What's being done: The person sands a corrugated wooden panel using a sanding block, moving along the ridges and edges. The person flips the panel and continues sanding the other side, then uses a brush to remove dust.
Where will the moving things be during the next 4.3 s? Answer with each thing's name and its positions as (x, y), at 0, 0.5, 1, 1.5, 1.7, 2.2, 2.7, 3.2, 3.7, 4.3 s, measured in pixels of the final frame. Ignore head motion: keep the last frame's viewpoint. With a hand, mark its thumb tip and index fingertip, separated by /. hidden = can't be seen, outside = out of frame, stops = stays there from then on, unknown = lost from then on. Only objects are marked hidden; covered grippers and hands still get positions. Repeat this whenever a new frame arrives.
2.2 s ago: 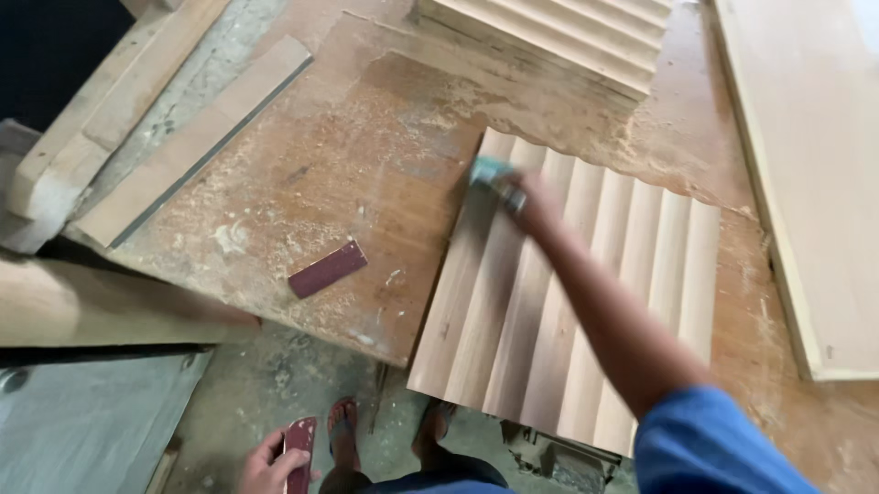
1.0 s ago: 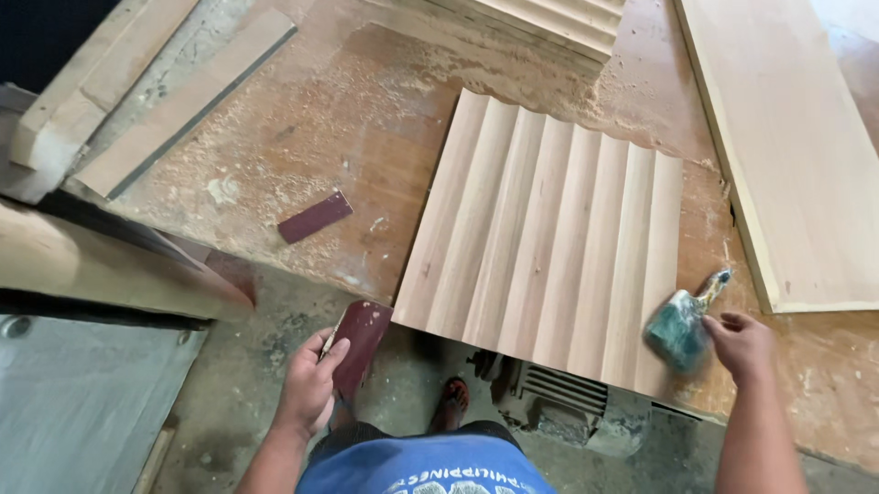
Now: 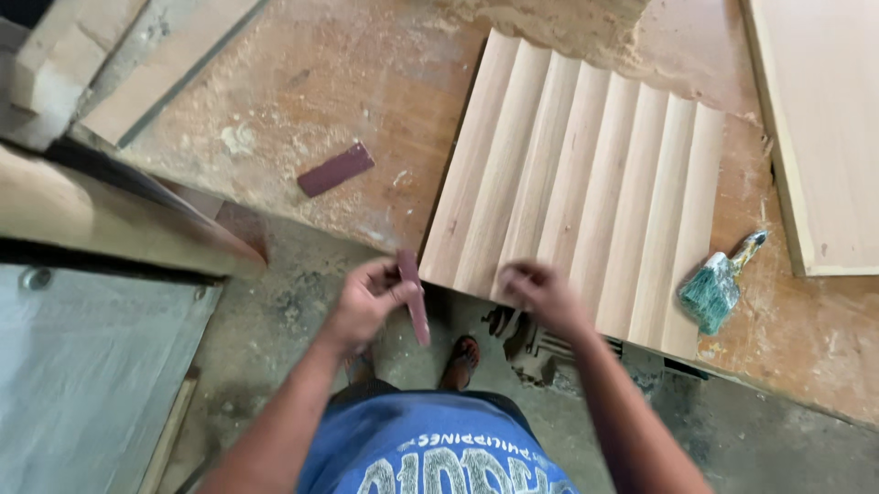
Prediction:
wide curved maroon sandpaper: (413, 296) (432, 249) (446, 255) (446, 271) (464, 225) (467, 206) (451, 244) (440, 276) (450, 236) (443, 257)
left hand: (419, 288)/(415, 270) (434, 230)/(422, 217) (449, 234)/(425, 201) (488, 332)/(443, 260) (509, 276)/(459, 214) (519, 269)/(481, 196) (508, 303)/(467, 234) (506, 330)/(456, 264) (513, 284)/(465, 228) (503, 312)/(462, 242)
right hand: (505, 278)/(499, 272) (546, 201)/(577, 182) (542, 204)/(575, 183) stops

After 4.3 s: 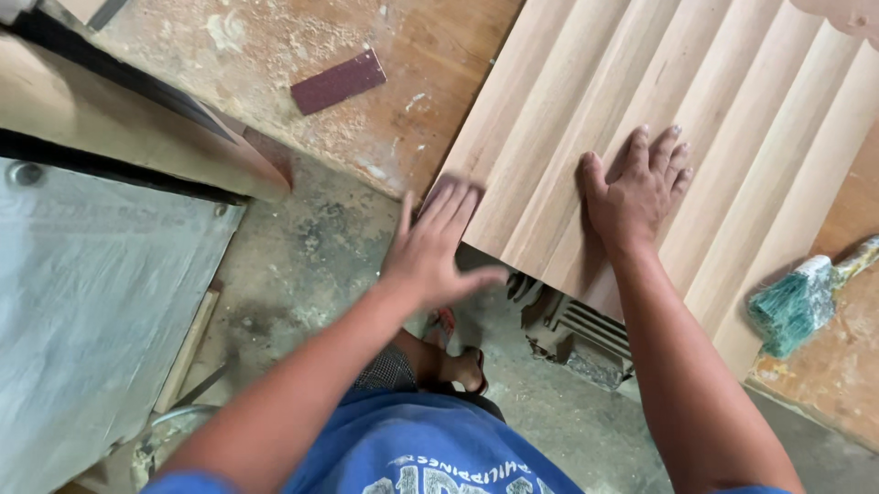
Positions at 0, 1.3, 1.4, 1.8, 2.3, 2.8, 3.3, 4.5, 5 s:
wide curved maroon sandpaper: (448, 207) (439, 217) (456, 186) (462, 172) (500, 106) (488, 131) (470, 160) (529, 261) (427, 259)
left hand: (510, 286)/(476, 192) (492, 309)/(457, 209) (517, 272)/(479, 173) (515, 262)/(483, 163) (557, 175)/(525, 98) (541, 213)/(509, 122) (515, 251)/(495, 150) (450, 180)/(440, 173) (491, 135)/(506, 76)
right hand: (586, 158)/(642, 130) (574, 159)/(645, 126) (572, 161)/(640, 130) (571, 160)/(634, 124) (573, 161)/(632, 129) (575, 161)/(636, 128) (572, 160)/(635, 126) (543, 243)/(539, 235) (400, 269)/(436, 235)

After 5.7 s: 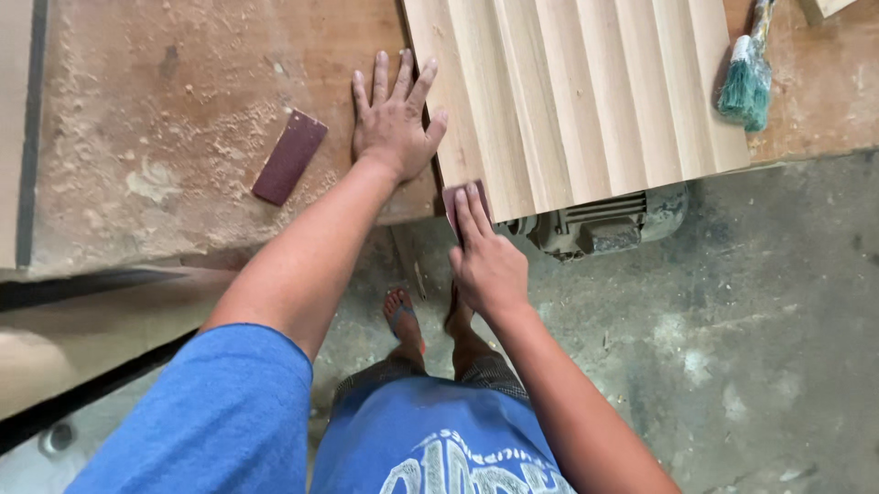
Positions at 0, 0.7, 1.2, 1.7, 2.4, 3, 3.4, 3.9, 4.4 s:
wide curved maroon sandpaper: (470, 218) (474, 247) (466, 212) (471, 231) (472, 213) (471, 212) (470, 212) (476, 239) (471, 209)
left hand: (446, 113)/(435, 61) (453, 128)/(433, 61) stops
right hand: (455, 248)/(459, 191) (460, 280)/(466, 225) (451, 248)/(458, 188) (456, 261)/(462, 202) (462, 248)/(464, 188) (457, 250)/(464, 188) (457, 247)/(460, 191) (458, 278)/(467, 214) (458, 254)/(464, 184)

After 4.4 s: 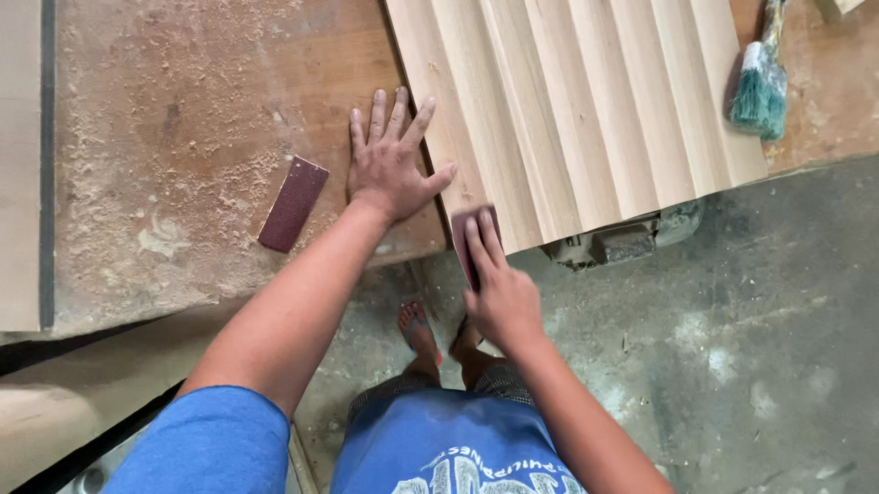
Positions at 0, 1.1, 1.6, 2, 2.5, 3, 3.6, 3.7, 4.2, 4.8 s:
wide curved maroon sandpaper: (478, 244) (479, 259) (478, 253) (477, 253) (464, 209) (541, 154) (471, 228) (461, 215) (474, 238) (470, 209)
left hand: (455, 167)/(434, 98) (430, 120)/(425, 89) (413, 103)/(419, 73) (415, 121)/(418, 72) (419, 131)/(421, 74) (416, 176)/(440, 139) (524, 257)/(449, 204) (493, 253)/(444, 185) (513, 274)/(481, 213) (555, 241)/(476, 189)
right hand: (468, 290)/(470, 220) (437, 312)/(463, 243) (432, 324)/(461, 230) (431, 331)/(461, 235) (413, 275)/(444, 182) (557, 174)/(532, 127) (477, 228)/(462, 226) (471, 213)/(459, 204) (514, 29)/outside (509, 37)/outside

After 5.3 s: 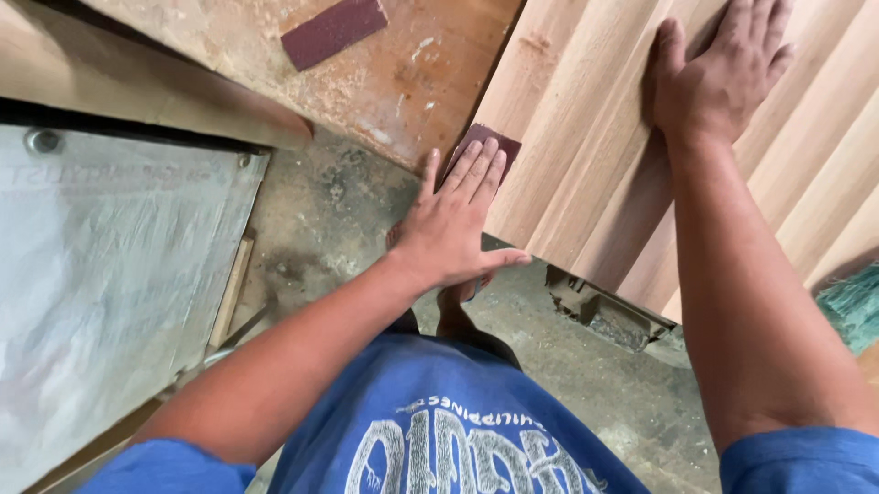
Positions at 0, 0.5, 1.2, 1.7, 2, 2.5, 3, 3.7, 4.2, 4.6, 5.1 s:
wide curved maroon sandpaper: (477, 167) (495, 144) (491, 151) (472, 187) (537, 54) (563, 6) outside outside outside outside outside
left hand: (533, 259)/(500, 151) (554, 232)/(518, 117) (537, 256)/(517, 139) (523, 291)/(493, 176) (603, 166)/(561, 41) (630, 113)/outside (676, 29)/outside (646, 68)/outside (640, 76)/outside (691, 5)/outside outside

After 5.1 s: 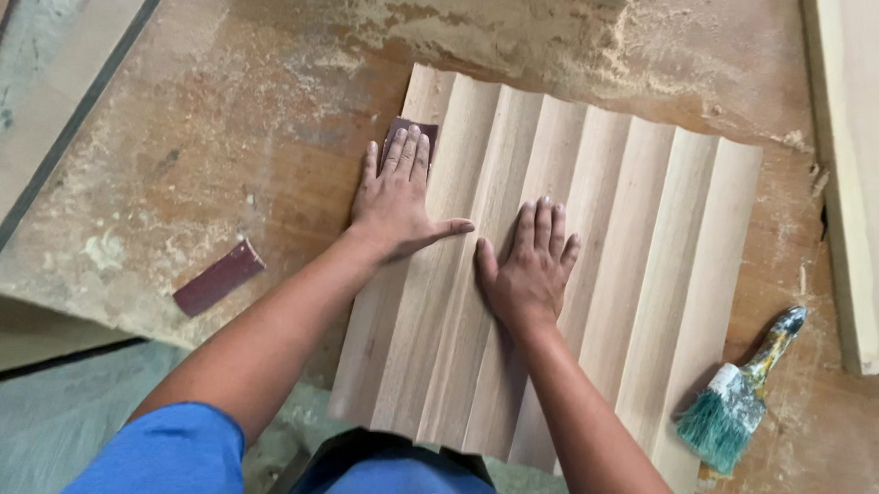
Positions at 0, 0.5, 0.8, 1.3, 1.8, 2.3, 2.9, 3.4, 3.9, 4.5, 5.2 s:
wide curved maroon sandpaper: (408, 154) (405, 139) (398, 184) (404, 186) (407, 168) (356, 264) (360, 270) (320, 282) (323, 257) stops
narrow maroon sanding block: (218, 279) (218, 279) (218, 279) (218, 279) (218, 279) (218, 279) (223, 272) (246, 275) (379, 284) (393, 238) (382, 260)
left hand: (476, 230)/(423, 142) (479, 219)/(425, 125) (470, 273)/(415, 178) (474, 265)/(422, 172) (476, 245)/(428, 150) (375, 295)/(365, 235) (227, 287)/(211, 271) (236, 306)/(222, 279) (430, 358)/(386, 274) (455, 311)/(408, 221) (468, 314)/(414, 245)
right hand: (478, 243)/(527, 206) (478, 245)/(526, 209) (478, 243)/(528, 206) (478, 243)/(529, 205) (479, 242)/(529, 203) (479, 242)/(527, 203) (365, 290)/(398, 215) (318, 223)/(341, 186) (513, 167)/(561, 136) (509, 182)/(557, 149) (509, 180)/(557, 143)

